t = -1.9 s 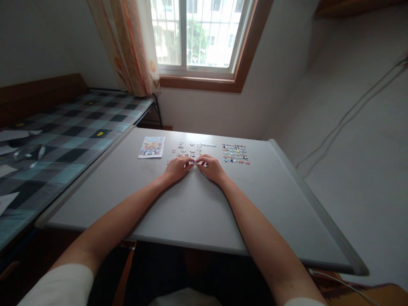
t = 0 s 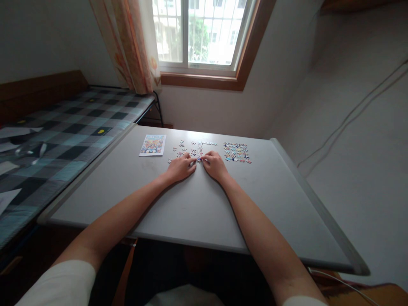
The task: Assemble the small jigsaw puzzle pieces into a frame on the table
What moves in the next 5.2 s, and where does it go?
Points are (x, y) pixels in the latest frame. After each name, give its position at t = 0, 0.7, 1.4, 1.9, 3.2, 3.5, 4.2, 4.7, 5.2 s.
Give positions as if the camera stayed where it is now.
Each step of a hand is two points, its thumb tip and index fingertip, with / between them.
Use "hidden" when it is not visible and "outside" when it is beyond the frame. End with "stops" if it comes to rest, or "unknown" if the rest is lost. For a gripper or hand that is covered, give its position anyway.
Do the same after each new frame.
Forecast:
left hand: (196, 166)/(197, 161) (196, 166)/(198, 162) (195, 167)/(191, 170) stops

